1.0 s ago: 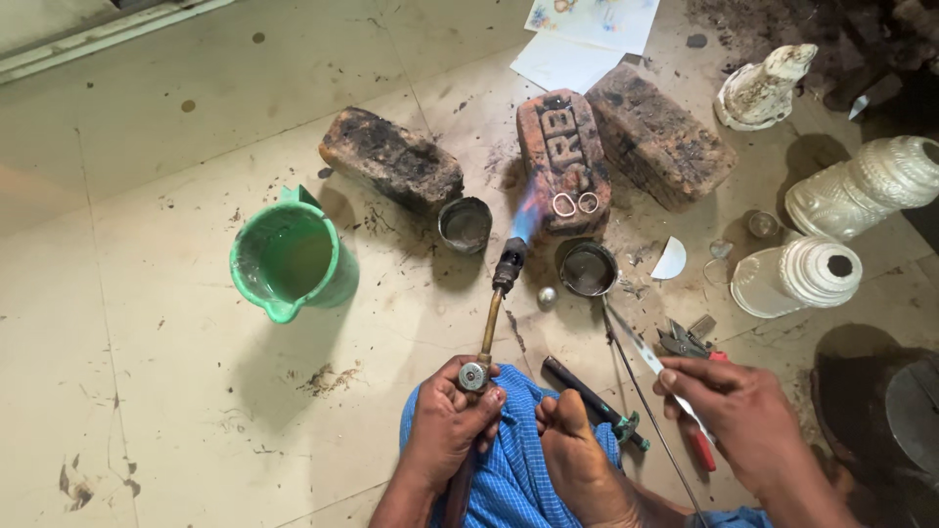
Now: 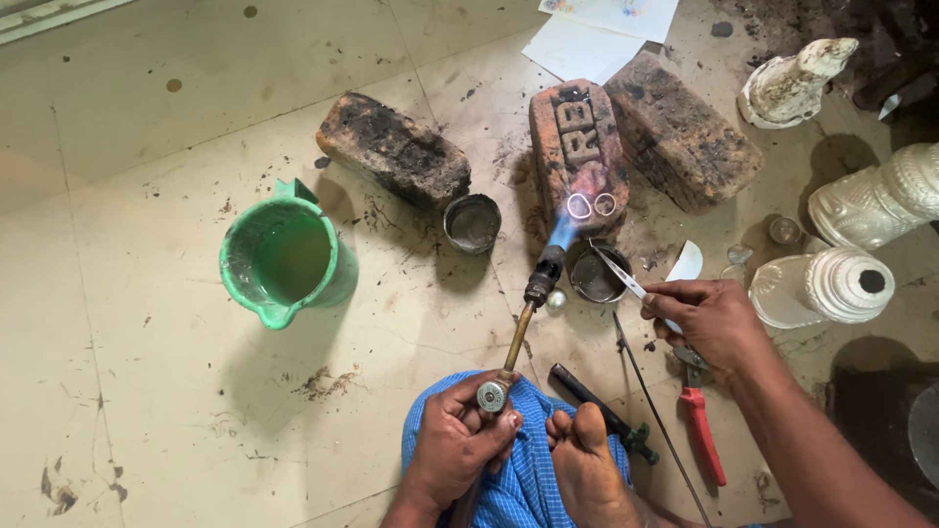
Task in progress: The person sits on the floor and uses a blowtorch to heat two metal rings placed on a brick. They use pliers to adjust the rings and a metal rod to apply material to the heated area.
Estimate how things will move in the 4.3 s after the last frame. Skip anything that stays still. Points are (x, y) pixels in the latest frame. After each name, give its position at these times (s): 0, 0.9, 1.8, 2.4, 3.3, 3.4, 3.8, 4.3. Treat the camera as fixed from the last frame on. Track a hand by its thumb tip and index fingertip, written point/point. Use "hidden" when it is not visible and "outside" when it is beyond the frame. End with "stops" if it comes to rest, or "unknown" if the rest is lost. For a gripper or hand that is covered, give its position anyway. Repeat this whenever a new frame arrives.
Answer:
gas blowtorch with brass neck: (509, 367) (496, 356) (493, 355) (496, 356) (496, 354) (496, 355) (504, 357) (516, 365)
metal tweezers: (634, 286) (632, 290) (627, 295) (621, 257) (616, 265) stops
left hand: (514, 418)/(516, 381) (503, 408)/(505, 372) (500, 405)/(504, 370) (502, 406)/(506, 370) (502, 403)/(506, 369) (503, 403)/(506, 368) (508, 408)/(509, 372) (514, 417)/(514, 379)
right hand: (652, 300)/(643, 294) (653, 298)/(658, 305) (645, 307)/(641, 297) (635, 273)/(635, 257) (625, 275)/(625, 263) stops

